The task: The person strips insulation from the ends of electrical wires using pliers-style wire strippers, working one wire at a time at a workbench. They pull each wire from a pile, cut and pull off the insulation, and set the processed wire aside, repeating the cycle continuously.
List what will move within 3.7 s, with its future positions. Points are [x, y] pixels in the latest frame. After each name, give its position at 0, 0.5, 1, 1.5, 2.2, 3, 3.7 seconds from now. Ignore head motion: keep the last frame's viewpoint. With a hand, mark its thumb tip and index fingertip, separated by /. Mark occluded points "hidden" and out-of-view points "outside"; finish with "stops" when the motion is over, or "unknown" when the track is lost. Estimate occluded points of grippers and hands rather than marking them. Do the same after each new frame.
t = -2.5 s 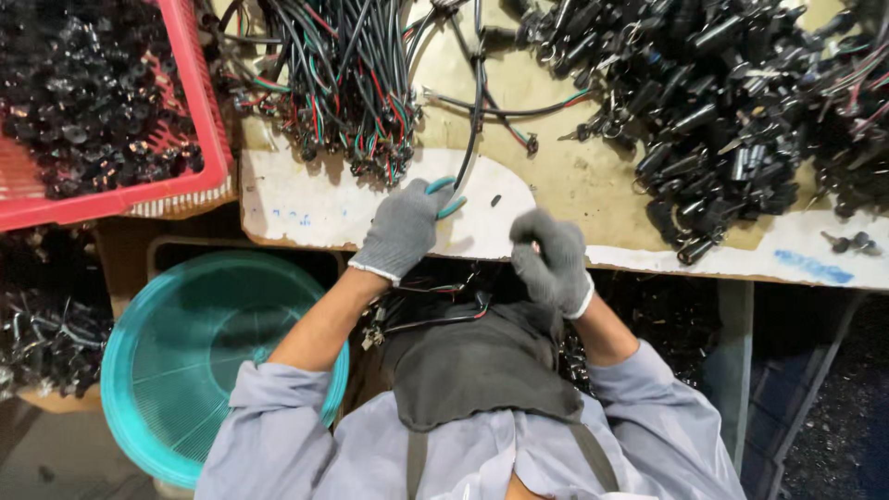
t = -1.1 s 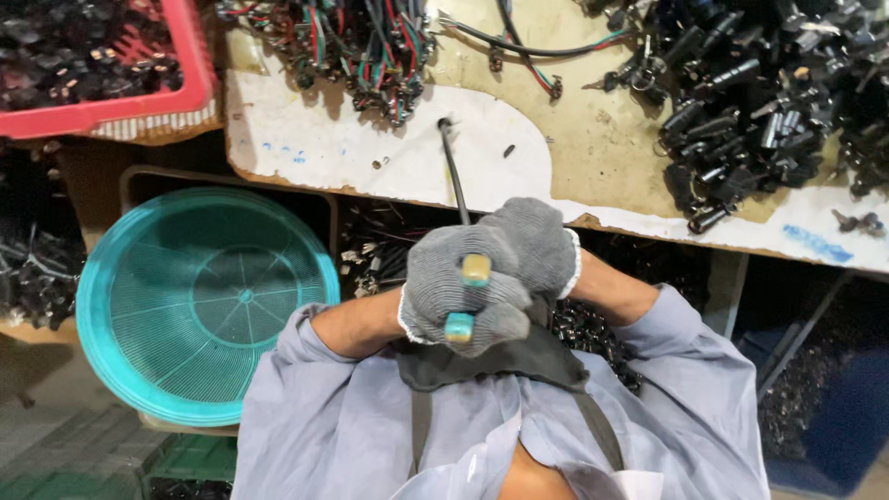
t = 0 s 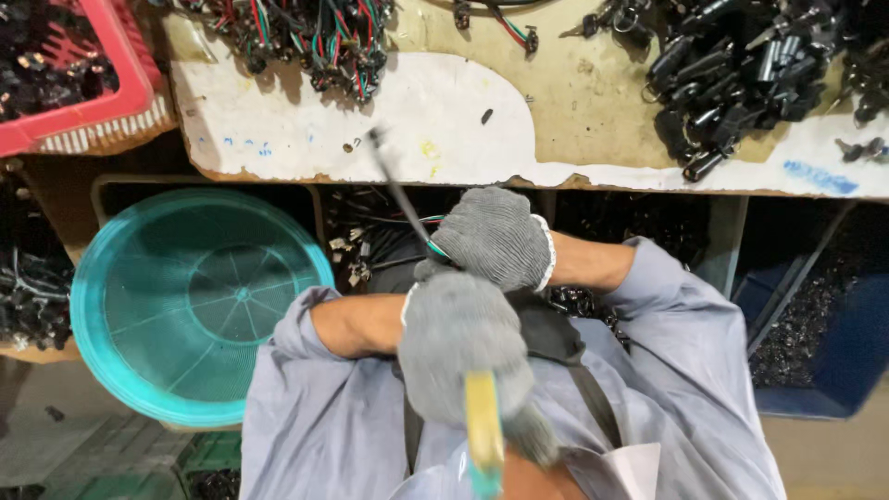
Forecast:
teal-handled pliers: [482, 417] [559, 23] [518, 43] [427, 114] [420, 133] [489, 349] [461, 70]
black cable with colored wires: hidden hidden outside [454, 44] [478, 82] [428, 151] hidden
black cable with colored wires: [500, 14] [500, 14] [500, 14] [500, 14] [500, 14] [500, 14] outside
black ignition switch: hidden hidden [609, 18] [654, 76] [521, 188] hidden hidden
left hand: [493, 384]/[494, 360] [564, 24]/[550, 23] [522, 60]/[510, 54] [459, 132]/[450, 124] [463, 176]/[468, 124] [509, 351]/[534, 324] [480, 84]/[465, 57]
right hand: [441, 276]/[453, 251] [451, 245]/[458, 218] [608, 47]/[631, 24] [672, 92]/[621, 77] [486, 196]/[507, 173] [453, 251]/[467, 223] [596, 17]/outside

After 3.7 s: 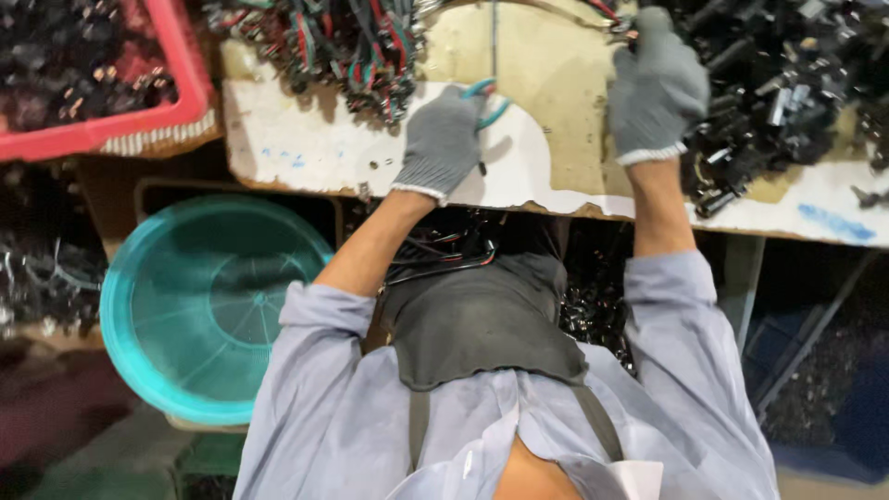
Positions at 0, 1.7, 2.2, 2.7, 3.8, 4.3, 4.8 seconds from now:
teal-handled pliers: [485, 104] [431, 140] hidden hidden [459, 151] [449, 116] [463, 146]
black cable with colored wires: [495, 42] [316, 214] hidden hidden hidden hidden hidden
black cable with colored wires: [525, 51] [525, 51] [497, 31] hidden hidden hidden hidden
bunch of black cables: [389, 56] [389, 56] hidden hidden [453, 64] stops
black ignition switch: [628, 33] [471, 261] hidden hidden hidden hidden hidden
black ignition switch: hidden hidden hidden hidden [555, 171] [572, 149] [566, 158]
left hand: [502, 118]/[490, 93] [481, 164]/[460, 152] unknown
right hand: [615, 63]/[638, 34] [474, 256]/[470, 217] [519, 37]/[534, 42] [545, 2]/[575, 4] [566, 145]/[557, 169] [540, 146]/[552, 148] [536, 158]/[548, 159]

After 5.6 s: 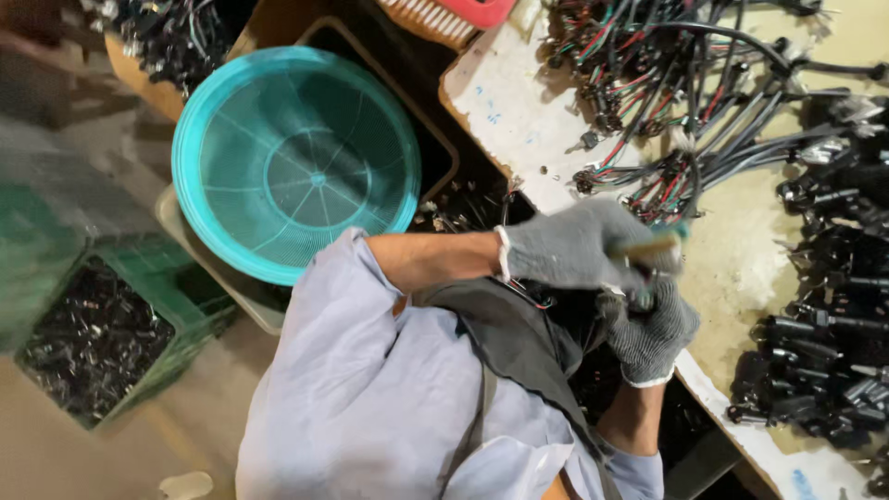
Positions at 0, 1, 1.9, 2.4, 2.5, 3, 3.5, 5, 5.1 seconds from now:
teal-handled pliers: [647, 247] [601, 279] [536, 165] [610, 238] [608, 245] [604, 241] [618, 259] [602, 251] [578, 240]
black cable with colored wires: [690, 174] [477, 211] hidden hidden hidden hidden hidden hidden hidden
black cable with colored wires: hidden hidden hidden hidden [669, 209] [663, 207] [656, 255] hidden hidden
black ignition switch: hidden hidden hidden hidden hidden [642, 307] [617, 325] hidden hidden
left hand: [632, 282]/[661, 257] [622, 298]/[619, 291] [555, 172]/[560, 156] [610, 254]/[612, 233] [602, 258]/[606, 242] [584, 253]/[607, 243] [618, 309]/[637, 295] [613, 261]/[600, 246] [586, 249]/[589, 236]
right hand: [608, 284]/[641, 287] [530, 331]/[549, 302] unknown

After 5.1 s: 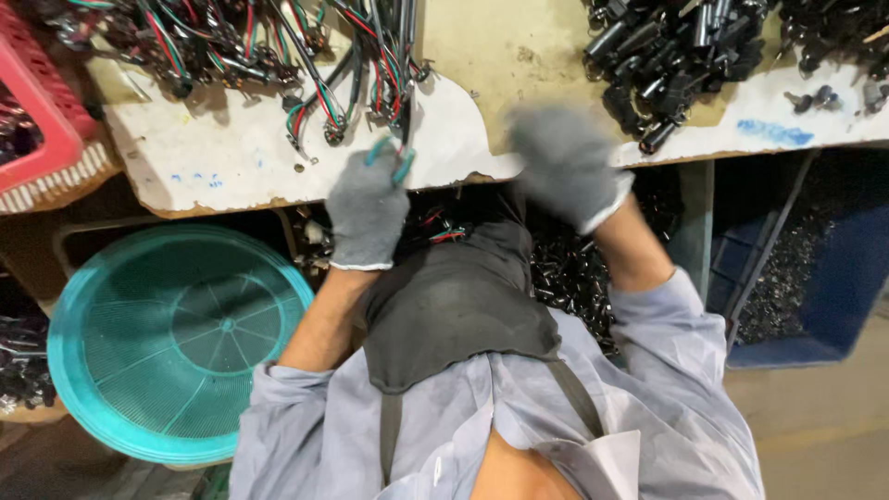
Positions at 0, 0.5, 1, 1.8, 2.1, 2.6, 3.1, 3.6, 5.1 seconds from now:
teal-handled pliers: [390, 161] [388, 140] [376, 179] [388, 281] [334, 136] [367, 122] [389, 113] [424, 151] [528, 405]
black cable with colored wires: [407, 90] [405, 65] [416, 129] [401, 155] [435, 114] [381, 243] hidden hidden hidden
black cable with colored wires: hidden hidden hidden hidden hidden hidden [368, 52] [393, 76] [394, 187]
black ignition switch: hidden outside [457, 205] [481, 152] [491, 127] hidden hidden hidden hidden
black ignition switch: hidden hidden [547, 31] [547, 31] [547, 31] [547, 31] [547, 31] [574, 38] hidden
left hand: [404, 161]/[395, 148] [398, 171]/[394, 141] [422, 206]/[420, 168] [466, 316]/[457, 287] [431, 174]/[397, 129] unknown
right hand: [520, 158]/[510, 134] [609, 1]/outside [439, 241]/[449, 184] [437, 261]/[445, 233] [464, 182]/[466, 159] [461, 230]/[455, 219] [498, 122]/[502, 109] [541, 65]/[557, 19] [439, 260]/[429, 232]

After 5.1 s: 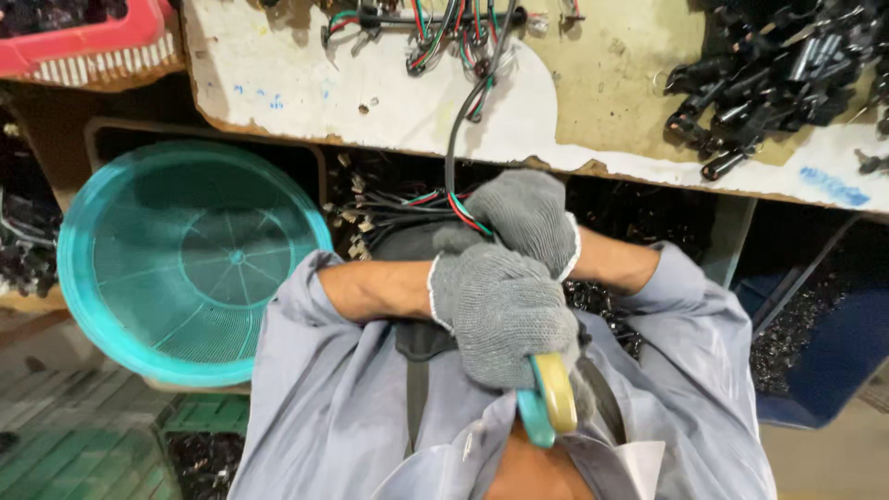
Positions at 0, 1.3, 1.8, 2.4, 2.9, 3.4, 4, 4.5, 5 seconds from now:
teal-handled pliers: [543, 396] [464, 109] [458, 125] [451, 111] [413, 87] [470, 133] [354, 166] [439, 45] [427, 84]
black cable with colored wires: hidden [515, 24] [502, 40] [501, 39] [489, 43] [504, 77] [503, 105] [410, 207] hidden
black ignition switch: hidden hidden hidden hidden [598, 69] [530, 174] [494, 183] hidden hidden
pile of black ignition switches: [764, 76] [764, 76] [776, 92] [688, 15] [668, 33] stops
left hand: [537, 350]/[559, 319] [463, 125]/[469, 119] [451, 135]/[465, 120] [459, 131]/[460, 118] [461, 124]/[464, 100] [506, 174]/[516, 142] [465, 227]/[467, 193] [439, 49]/[450, 29] [442, 101]/[441, 86]

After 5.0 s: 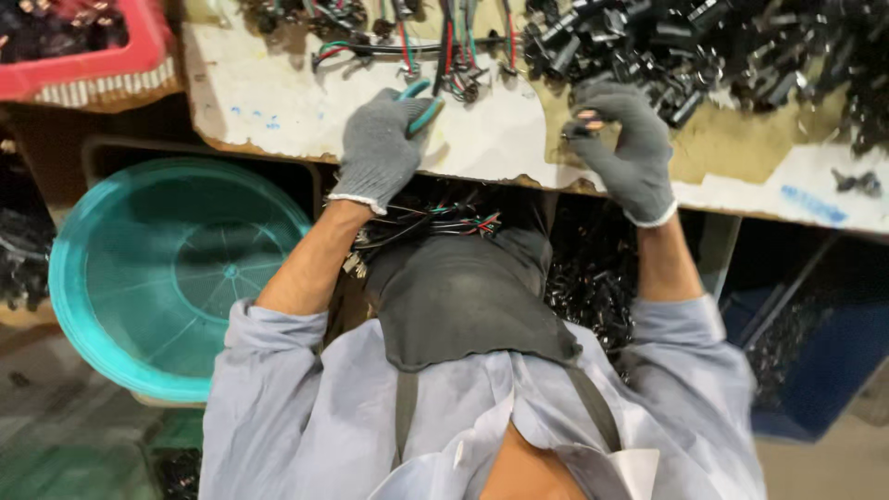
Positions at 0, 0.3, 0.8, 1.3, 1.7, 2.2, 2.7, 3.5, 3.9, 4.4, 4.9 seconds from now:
teal-handled pliers: [420, 106] [367, 79] [454, 176] [460, 343] [275, 144] [386, 95] [376, 89] [456, 167] [456, 189] [421, 272] [311, 75]
black cable with colored wires: [444, 49] [441, 52] [491, 118] [444, 162] [443, 73] [424, 218] hidden hidden hidden hidden hidden
black cable with colored wires: hidden hidden hidden hidden hidden [417, 42] [414, 45] [512, 112] [509, 134] [455, 149] [412, 218]
black ignition switch: [589, 122] [548, 165] [510, 214] [519, 160] [525, 119] hidden hidden hidden hidden hidden hidden
black ignition switch: hidden hidden hidden hidden hidden hidden hidden [512, 202] [510, 222] hidden hidden
left hand: [434, 121]/[433, 107] [421, 115]/[420, 84] [495, 204]/[501, 168] [481, 343]/[491, 315] [380, 159]/[380, 155] [415, 111]/[395, 94] [389, 120]/[387, 90] [496, 181]/[500, 148] [488, 212]/[487, 186] [490, 324]/[496, 297] [329, 72]/[322, 64]
right hand: [575, 138]/[585, 111] [560, 166]/[543, 160] [483, 266]/[479, 179] [458, 253]/[467, 236] [479, 161]/[483, 152] [497, 217]/[487, 186] [582, 76]/[588, 63] [475, 238]/[485, 171] [479, 262]/[492, 201] [465, 253]/[456, 210] [497, 181]/[502, 144]

